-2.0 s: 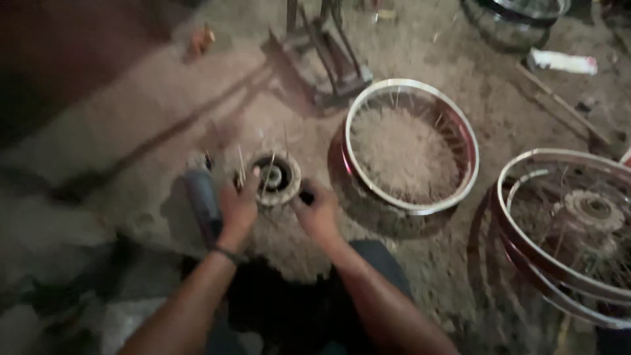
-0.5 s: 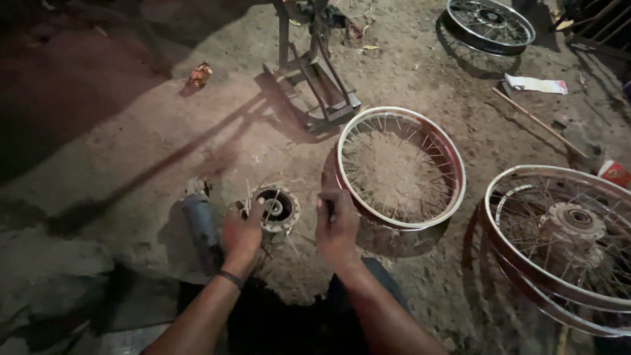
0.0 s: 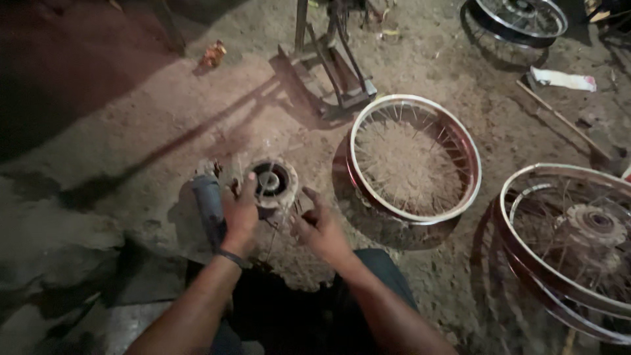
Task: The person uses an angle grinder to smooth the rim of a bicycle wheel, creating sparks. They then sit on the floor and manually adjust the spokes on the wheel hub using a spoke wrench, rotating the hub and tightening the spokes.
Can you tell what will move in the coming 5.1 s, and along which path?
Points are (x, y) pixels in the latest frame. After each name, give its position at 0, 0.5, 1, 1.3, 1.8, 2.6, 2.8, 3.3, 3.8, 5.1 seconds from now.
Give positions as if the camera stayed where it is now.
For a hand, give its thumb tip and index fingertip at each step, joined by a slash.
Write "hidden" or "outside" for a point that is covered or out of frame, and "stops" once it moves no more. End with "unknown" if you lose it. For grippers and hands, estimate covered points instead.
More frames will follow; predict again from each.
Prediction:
metal wheel hub with cut spokes: (269, 186) (268, 188) (276, 187) (275, 190) (271, 192) (273, 190) (273, 190) (281, 193) (274, 193) (268, 190)
left hand: (249, 176)/(238, 181) (247, 178)/(242, 180) (256, 179)/(255, 174) (256, 181)/(249, 175) (247, 180)/(246, 177) (251, 178)/(259, 182) (248, 178)/(252, 183) (265, 184)/(255, 186) (254, 180)/(249, 174) (249, 178)/(246, 182)
right hand: (299, 217)/(305, 195) (298, 212)/(301, 210) (293, 216)/(299, 207) (325, 195)/(326, 188) (304, 211)/(306, 181) (295, 210)/(308, 188) (309, 205)/(317, 194) (304, 204)/(310, 191) (311, 210)/(314, 185) (297, 215)/(304, 205)

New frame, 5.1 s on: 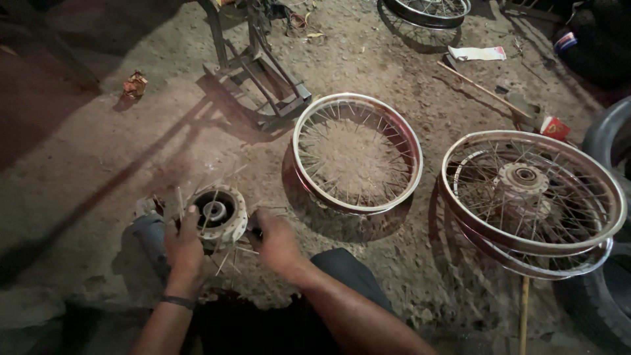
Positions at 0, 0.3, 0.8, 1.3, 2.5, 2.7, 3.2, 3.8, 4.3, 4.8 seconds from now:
left hand: (191, 208)/(192, 211) (187, 209)/(191, 208) (190, 207)/(189, 211) (183, 208)/(176, 211) (178, 207)/(202, 199) (188, 206)/(210, 201) (194, 208)/(210, 204) (212, 213)/(201, 216) (199, 212)/(202, 205) (185, 208)/(192, 201)
right hand: (249, 234)/(254, 222) (254, 225)/(255, 219) (260, 235)/(263, 229) (261, 233)/(266, 228) (267, 241)/(262, 239) (259, 242)/(255, 231) (249, 230)/(257, 214) (263, 221)/(262, 214) (246, 240)/(251, 226) (237, 257)/(239, 246)

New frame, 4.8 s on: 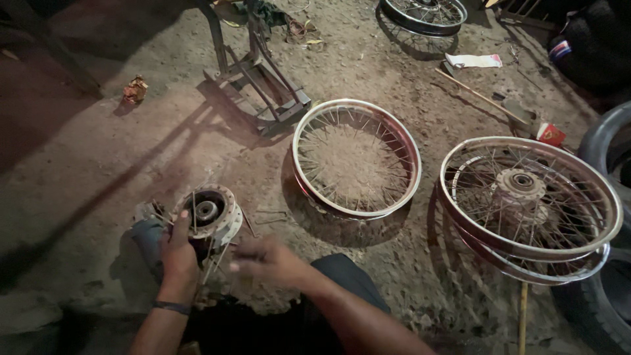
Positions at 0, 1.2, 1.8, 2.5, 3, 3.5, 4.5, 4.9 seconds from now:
metal wheel hub with cut spokes: (210, 217) (216, 223) (212, 218) (215, 211) (223, 212) (219, 216) (214, 212) (222, 212)
left hand: (186, 212)/(192, 205) (195, 216)/(201, 216) (177, 213)/(196, 206) (187, 212)/(193, 206) (201, 213)/(205, 202) (192, 212)/(205, 209) (184, 214)/(193, 205) (202, 214)/(205, 210)
right hand: (237, 262)/(239, 250) (272, 217)/(276, 210) (261, 231)/(261, 222) (244, 246)/(235, 235) (234, 254)/(230, 243) (243, 253)/(241, 243) (237, 244)/(242, 226) (244, 253)/(244, 243)

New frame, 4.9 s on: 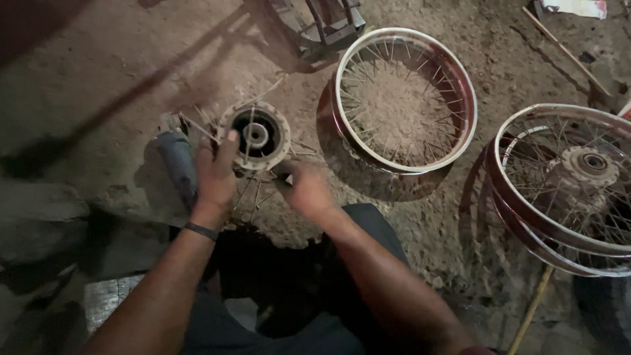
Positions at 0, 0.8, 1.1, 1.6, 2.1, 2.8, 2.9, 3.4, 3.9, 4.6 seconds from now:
metal wheel hub with cut spokes: (254, 136) (257, 137) (254, 137) (243, 135) (259, 146) (258, 153) (255, 154) (265, 146) (279, 132) (285, 127)
left hand: (234, 134)/(236, 130) (227, 134)/(237, 127) (229, 135)/(231, 125) (220, 126)/(208, 115) (242, 137)/(228, 138) (223, 136)/(246, 134) (221, 138)/(243, 135) (239, 137)/(243, 131) (255, 131)/(239, 108) (250, 104)/(261, 108)
right hand: (272, 184)/(272, 173) (269, 166)/(277, 153) (276, 172)/(277, 151) (285, 157)/(288, 146) (324, 140)/(328, 147) (283, 160)/(286, 135) (293, 159)/(294, 140) (303, 162)/(305, 151) (315, 141)/(312, 136) (307, 111)/(309, 105)

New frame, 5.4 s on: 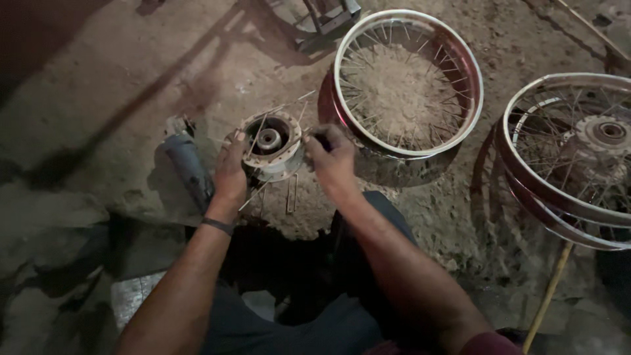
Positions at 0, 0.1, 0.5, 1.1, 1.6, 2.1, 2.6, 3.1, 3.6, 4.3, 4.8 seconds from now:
metal wheel hub with cut spokes: (271, 145) (272, 146) (265, 144) (266, 138) (278, 145) (274, 145) (254, 135) (247, 139) (266, 150) (261, 145) (272, 156)
left hand: (240, 136)/(249, 131) (240, 139)/(249, 131) (247, 141)/(248, 139) (248, 136)/(247, 129) (264, 142)/(232, 124) (253, 138)/(238, 124) (217, 135)/(228, 131) (208, 135)/(222, 126) (235, 142)/(250, 135) (226, 138)/(239, 135) (242, 146)/(255, 141)
right hand: (307, 138)/(311, 135) (306, 136)/(305, 130) (324, 141)/(322, 134) (312, 134)/(322, 120) (295, 144)/(297, 135) (288, 155)/(290, 149) (299, 161)/(297, 151) (294, 152)/(298, 151) (308, 133)/(312, 131) (317, 148)/(306, 119) (297, 150)/(301, 110)

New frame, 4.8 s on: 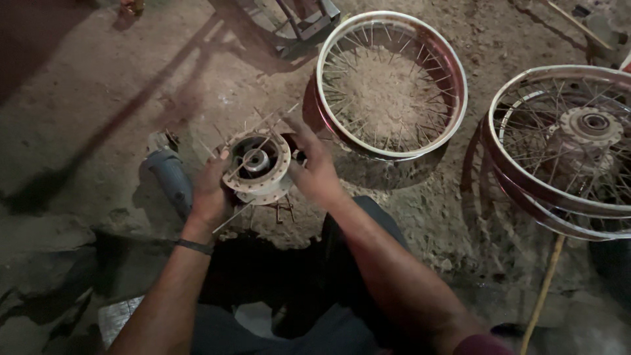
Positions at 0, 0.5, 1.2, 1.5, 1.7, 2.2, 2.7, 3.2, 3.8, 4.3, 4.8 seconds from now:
metal wheel hub with cut spokes: (257, 166) (254, 164) (265, 163) (263, 161) (281, 155) (281, 139) (262, 157) (252, 158) (251, 156) (250, 157) (246, 155)
left hand: (226, 157)/(239, 151) (222, 152)/(234, 151) (243, 155)/(230, 136) (235, 156)/(238, 138) (233, 154)/(221, 145) (280, 176)/(275, 154) (255, 157)/(249, 154) (240, 154)/(216, 152) (239, 151)/(234, 144) (241, 154)/(230, 145) (232, 149)/(226, 141)
right hand: (280, 159)/(282, 118) (290, 158)/(290, 147) (303, 145)/(303, 137) (289, 145)/(283, 142) (296, 142)/(291, 139) (291, 140)/(292, 133) (291, 135)/(290, 148) (323, 134)/(318, 136) (299, 147)/(298, 139) (288, 151)/(295, 140) (277, 162)/(275, 130)

